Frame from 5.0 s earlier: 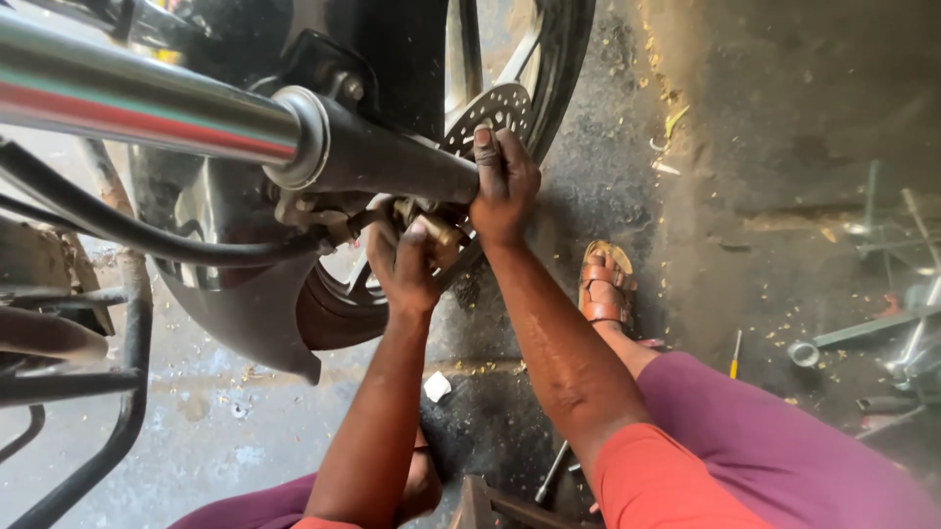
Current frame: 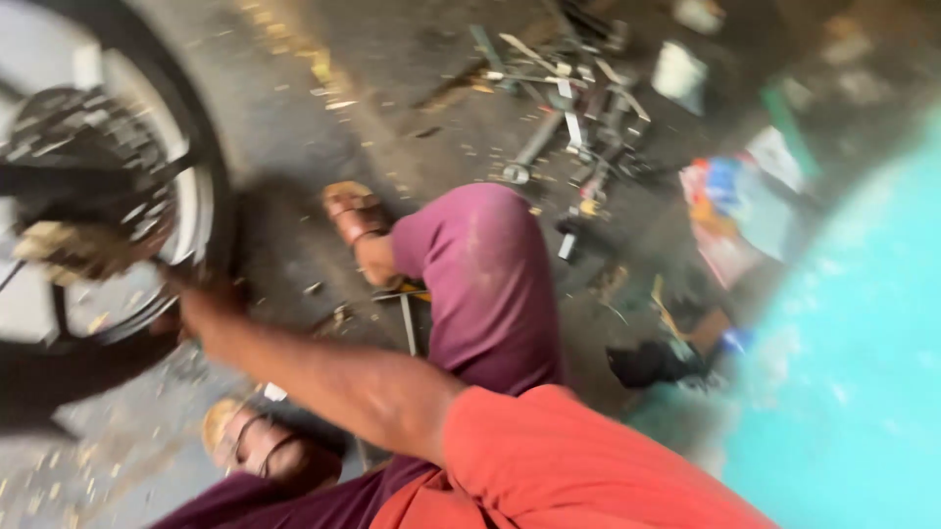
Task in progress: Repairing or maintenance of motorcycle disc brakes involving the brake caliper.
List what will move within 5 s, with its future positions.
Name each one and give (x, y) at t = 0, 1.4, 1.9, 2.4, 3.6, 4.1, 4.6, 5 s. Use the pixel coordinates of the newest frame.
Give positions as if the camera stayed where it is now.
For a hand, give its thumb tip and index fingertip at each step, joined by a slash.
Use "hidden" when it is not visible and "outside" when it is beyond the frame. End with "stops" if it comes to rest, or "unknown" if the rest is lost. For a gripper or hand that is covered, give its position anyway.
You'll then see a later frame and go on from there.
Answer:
brass-colored brake caliper: (77, 250) (77, 250) (77, 250) (77, 250) (142, 167) (131, 155) (124, 153) (134, 154)
small steel bolt: hidden (373, 273) (368, 280) (246, 181) hidden hidden hidden hidden
right hand: (158, 276)/(168, 282) (487, 220)/(487, 211) (498, 217)/(497, 209) (250, 175)/(216, 157) (196, 150)/(215, 166) (200, 152)/(210, 155) (203, 141)/(214, 146) (217, 142)/(230, 152)

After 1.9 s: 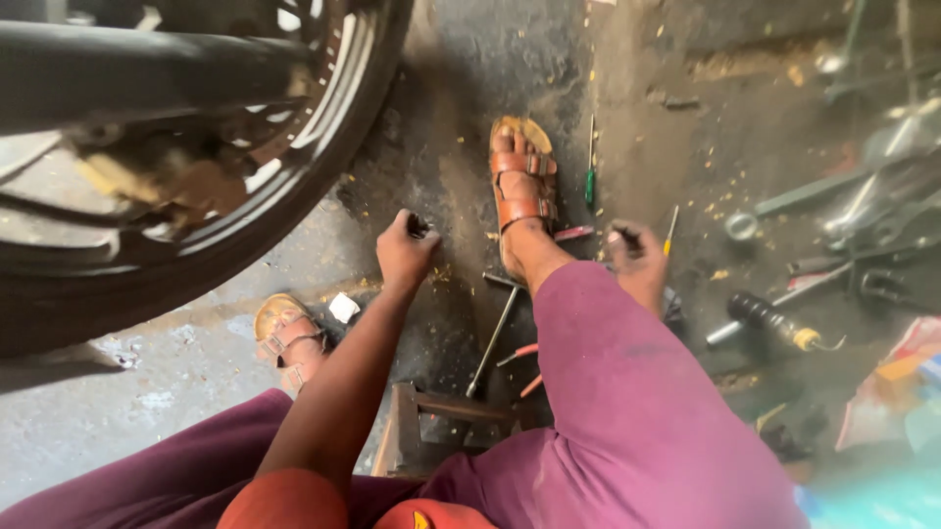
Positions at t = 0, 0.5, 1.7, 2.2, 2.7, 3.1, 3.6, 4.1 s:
brass-colored brake caliper: (154, 176) (154, 176) (150, 68) (133, 51) (119, 58) (140, 64) (85, 62) (77, 37)
small steel bolt: (423, 228) (305, 169) hidden hidden hidden hidden hidden hidden
left hand: (439, 234)/(425, 221) (302, 175)/(295, 132) (234, 87)/(138, 50) (227, 73)/(136, 33) (223, 77)/(129, 28) (233, 83)/(124, 35) (201, 89)/(120, 42) (204, 66)/(99, 22)
right hand: (608, 239)/(613, 226) (306, 206)/(257, 162) (254, 25)/(279, 52) (258, 32)/(274, 34) (267, 16)/(285, 23) (291, 18)/(308, 34) (268, 35)/(287, 14) (255, 30)/outside

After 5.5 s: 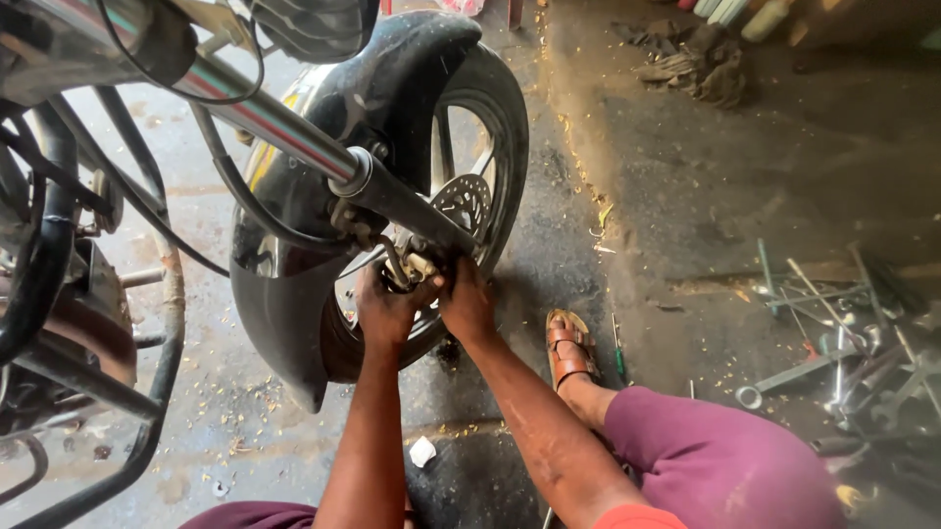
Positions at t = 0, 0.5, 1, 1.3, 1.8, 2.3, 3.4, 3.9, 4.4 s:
left hand: (440, 280)/(401, 266) (440, 278)/(400, 265) (440, 279)/(397, 262) (441, 276)/(396, 260) (369, 302)/(375, 285) (425, 309)/(379, 272) (422, 292)/(379, 258) (419, 296)/(384, 255) (413, 293)/(379, 255)
right hand: (444, 272)/(452, 257) (444, 272)/(451, 261) (442, 275)/(451, 259) (446, 266)/(446, 258) (429, 302)/(429, 288) (442, 273)/(443, 257) (424, 251)/(433, 245) (422, 244)/(431, 244) (417, 244)/(429, 246)

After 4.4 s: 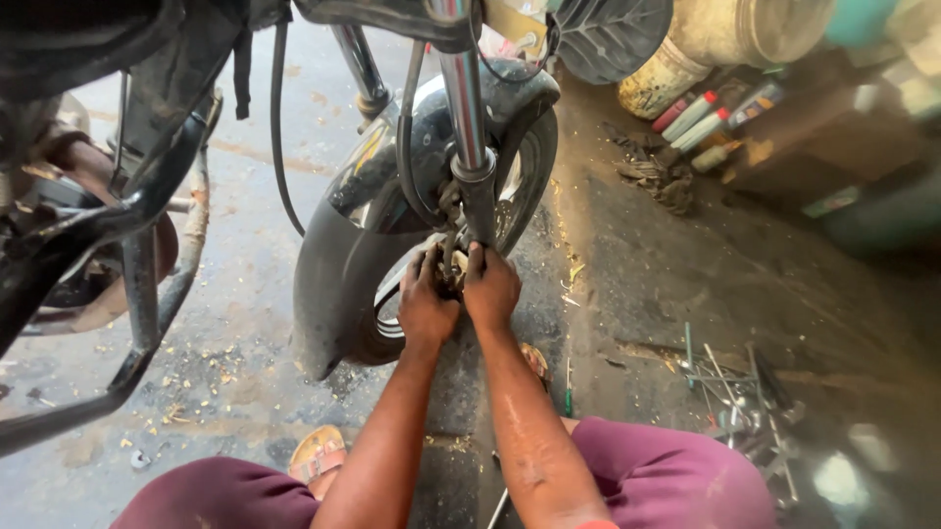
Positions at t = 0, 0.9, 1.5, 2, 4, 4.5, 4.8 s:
grey rag: hidden hidden hidden hidden (634, 517) (522, 515) (497, 508)
T-handle socket wrench: (497, 508) (497, 508) (497, 508) (497, 508) (497, 508) (497, 508) (486, 527)
left hand: (452, 289)/(433, 245) (449, 289)/(432, 245) (448, 294)/(431, 246) (452, 289)/(430, 247) (358, 353)/(354, 349) unknown
right hand: (474, 246)/(477, 252) (469, 248)/(474, 248) (471, 250)/(477, 247) (472, 250)/(477, 254) outside outside/(479, 515) (473, 498)/(479, 505)

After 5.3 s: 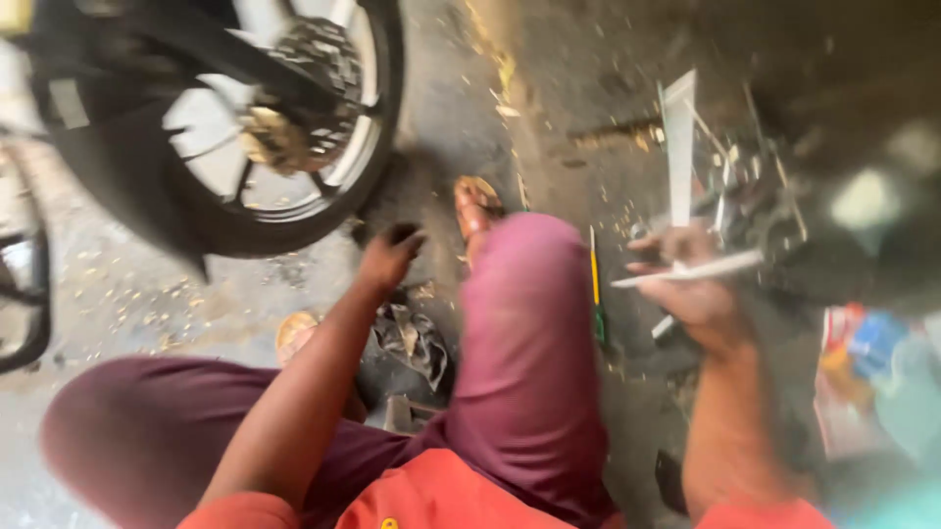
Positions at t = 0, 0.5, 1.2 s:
T-handle socket wrench: (679, 191) (415, 159) (382, 125)
left hand: (424, 236)/(420, 232) (410, 126)/(401, 100) (387, 111)/(374, 91)
right hand: (648, 280)/(664, 254) (480, 212)/(461, 177) (468, 171)/(445, 138)

